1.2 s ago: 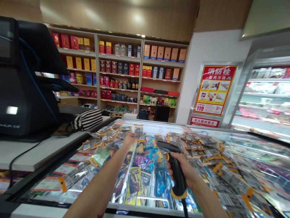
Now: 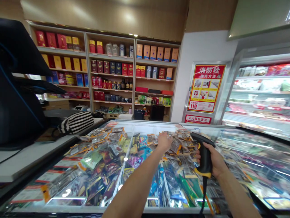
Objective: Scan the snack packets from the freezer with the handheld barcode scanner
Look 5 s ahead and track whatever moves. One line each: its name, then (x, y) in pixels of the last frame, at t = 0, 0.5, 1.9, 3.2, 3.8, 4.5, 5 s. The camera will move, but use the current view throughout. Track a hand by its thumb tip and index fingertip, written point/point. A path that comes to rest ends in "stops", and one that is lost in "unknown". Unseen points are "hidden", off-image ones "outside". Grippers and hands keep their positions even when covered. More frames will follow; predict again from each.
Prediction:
black and yellow barcode scanner: (204, 154) (173, 150) (182, 151) (170, 148) (154, 163) (167, 150) (174, 146)
clear snack packet with orange ends: hidden (115, 138) (141, 138) hidden hidden hidden hidden
clear snack packet with orange ends: hidden hidden hidden (121, 136) (126, 136) (134, 136) hidden
left hand: (170, 137)/(167, 134) (114, 135)/(109, 135) (135, 131)/(134, 131) (123, 134)/(120, 133) unknown
right hand: (201, 145)/(199, 148) (170, 140)/(167, 144) (179, 141)/(177, 145) (168, 141)/(164, 147) (151, 149)/(148, 157) (164, 139)/(162, 145) (172, 136)/(170, 140)

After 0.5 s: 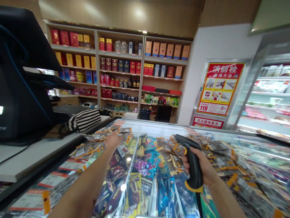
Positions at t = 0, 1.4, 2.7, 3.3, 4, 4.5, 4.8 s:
black and yellow barcode scanner: (193, 162) (206, 165) (190, 159) (171, 178) (187, 162) (193, 156) (185, 162)
clear snack packet with orange ends: (122, 139) (151, 141) hidden hidden hidden hidden hidden
clear snack packet with orange ends: hidden hidden (129, 136) (134, 137) (143, 139) hidden hidden
left hand: (122, 136)/(116, 135) (144, 133)/(143, 133) (130, 135)/(128, 134) unknown
right hand: (189, 149)/(185, 154) (201, 151)/(198, 156) (186, 150)/(181, 156) (166, 158)/(162, 168) (182, 147)/(180, 155) (190, 144)/(188, 149) (181, 147)/(178, 153)

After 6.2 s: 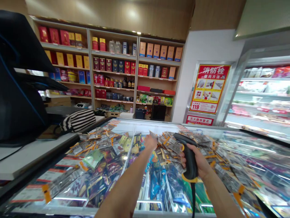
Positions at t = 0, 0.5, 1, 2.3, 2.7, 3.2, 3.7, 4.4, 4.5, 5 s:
black and yellow barcode scanner: (189, 157) (171, 157) (160, 165) (178, 167) (181, 167) (167, 169) (156, 175) (159, 178) (164, 173) (183, 167)
clear snack packet with orange ends: hidden hidden (114, 147) (144, 141) (155, 141) hidden hidden hidden hidden hidden
clear snack packet with orange ends: (64, 180) (64, 180) (64, 180) (64, 180) (64, 180) (64, 180) (78, 171) (123, 161) (129, 159) (153, 154)
left hand: (156, 138)/(153, 136) (131, 141)/(128, 137) (115, 149)/(113, 146) (142, 140)/(140, 138) (156, 156)/(147, 147) (123, 156)/(120, 147) (84, 159)/(82, 160) unknown
right hand: (186, 145)/(182, 150) (168, 146)/(166, 151) (156, 151)/(154, 158) (173, 153)/(171, 161) (176, 152)/(172, 158) (162, 155)/(160, 163) (151, 159)/(148, 168) (155, 161)/(152, 172) (160, 158)/(157, 167) (179, 153)/(176, 159)

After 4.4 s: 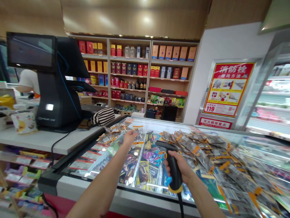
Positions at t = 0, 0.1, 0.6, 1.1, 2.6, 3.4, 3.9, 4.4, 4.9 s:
black and yellow barcode scanner: (173, 165) (177, 162) (195, 159) (184, 154) (175, 156) (200, 154) (178, 151) (166, 156) (169, 162)
clear snack packet with orange ends: (141, 151) (145, 150) (166, 149) hidden hidden hidden hidden hidden hidden
clear snack packet with orange ends: hidden hidden hidden hidden hidden hidden hidden (116, 133) (135, 128)
right hand: (169, 151)/(167, 160) (174, 149)/(171, 156) (191, 147)/(189, 152) (181, 143)/(179, 148) (173, 144)/(169, 148) (198, 144)/(194, 147) (176, 141)/(173, 145) (163, 144)/(161, 151) (164, 148)/(161, 155)

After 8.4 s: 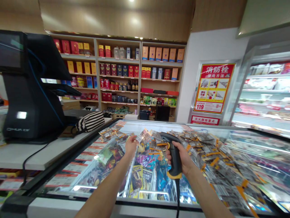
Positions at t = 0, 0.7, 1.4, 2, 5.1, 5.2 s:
black and yellow barcode scanner: (174, 155) (173, 155) (170, 155) hidden (162, 148) (163, 150)

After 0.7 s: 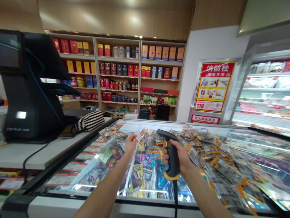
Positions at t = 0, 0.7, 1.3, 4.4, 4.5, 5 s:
black and yellow barcode scanner: (172, 154) (169, 154) hidden (162, 147) (162, 149) (163, 156)
clear snack packet with orange ends: hidden hidden hidden (119, 146) (118, 151) (125, 136)

